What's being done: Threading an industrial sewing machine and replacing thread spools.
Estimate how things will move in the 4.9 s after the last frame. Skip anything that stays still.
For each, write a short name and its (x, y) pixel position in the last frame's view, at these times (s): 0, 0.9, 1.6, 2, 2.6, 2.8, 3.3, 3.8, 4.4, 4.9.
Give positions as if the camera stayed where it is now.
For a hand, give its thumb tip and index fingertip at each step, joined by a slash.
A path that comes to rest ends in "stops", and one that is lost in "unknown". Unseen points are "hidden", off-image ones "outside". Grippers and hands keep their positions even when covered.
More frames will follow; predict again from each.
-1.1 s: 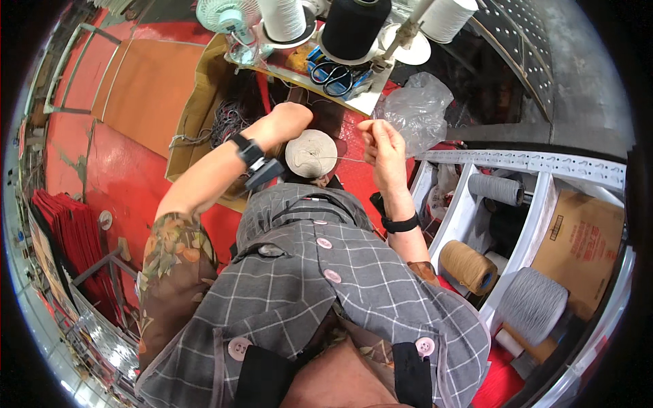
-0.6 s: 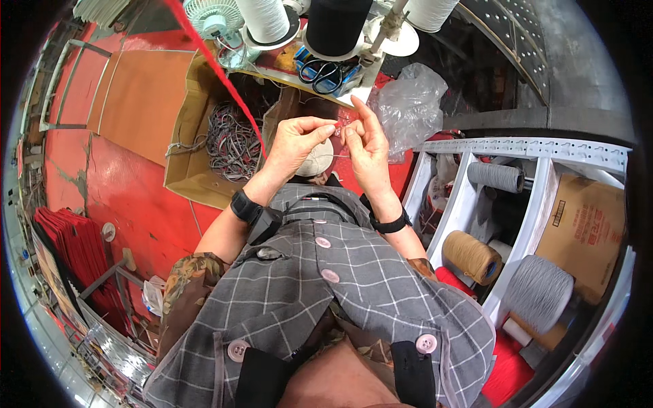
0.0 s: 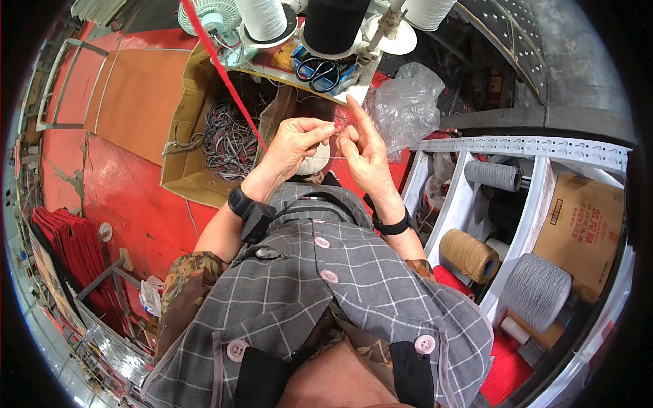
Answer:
red yarn strand: (225, 78) (235, 79) (248, 79) (263, 74) (259, 77) (264, 76) (254, 80) (263, 76) (256, 79) (265, 81)
thin beige thread: (338, 157) (341, 150) (332, 151) (328, 152) (335, 156) (335, 157) (336, 163) (333, 156) (325, 164) (324, 170)
left hand: (329, 128)/(336, 129) (324, 125)/(333, 129) (325, 128)/(330, 129) (328, 125)/(328, 126) (323, 125)/(324, 123) (326, 131)/(329, 127) (328, 136)/(326, 132) (321, 133)/(321, 132) (318, 125)/(319, 128) (318, 130)/(322, 134)
right hand: (342, 140)/(352, 99) (357, 136)/(377, 90) (345, 144)/(354, 95) (341, 146)/(352, 104) (341, 137)/(342, 134) (340, 134)/(340, 133) (343, 131)/(342, 135) (336, 132)/(341, 133) (324, 135)/(326, 140) (330, 135)/(324, 148)

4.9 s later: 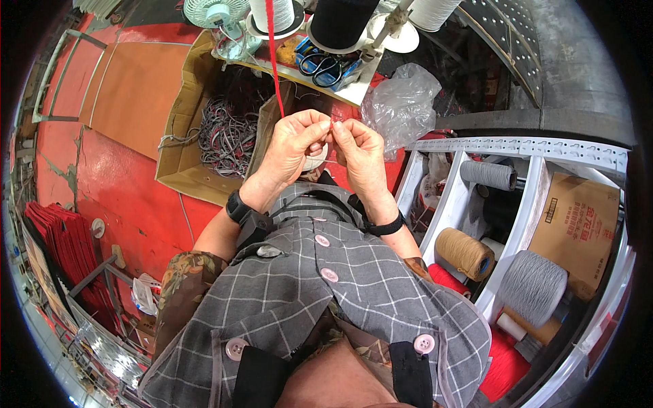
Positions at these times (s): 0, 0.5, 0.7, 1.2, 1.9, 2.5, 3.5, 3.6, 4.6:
red yarn strand: (274, 69) (273, 72) (273, 72) (278, 71) (283, 73) (252, 57) (203, 38) (205, 37) (216, 84)
thin beige thread: (331, 160) (336, 159) (336, 159) (338, 161) (344, 148) (342, 150) (316, 92) (318, 92) hidden
left hand: (326, 120)/(330, 125) (323, 130)/(327, 131) (325, 134)/(329, 131) (330, 129)/(329, 131) (338, 140)/(340, 144) (320, 130)/(323, 131) (307, 109)/(301, 104) (310, 112)/(304, 104) (245, 251)/(245, 253)
right hand: (337, 126)/(331, 139) (335, 130)/(334, 141) (334, 131)/(336, 141) (342, 128)/(339, 143) (373, 111)/(365, 123) (351, 118)/(347, 125) (329, 93)/(331, 86) (327, 90)/(328, 83) (301, 69)/(302, 69)

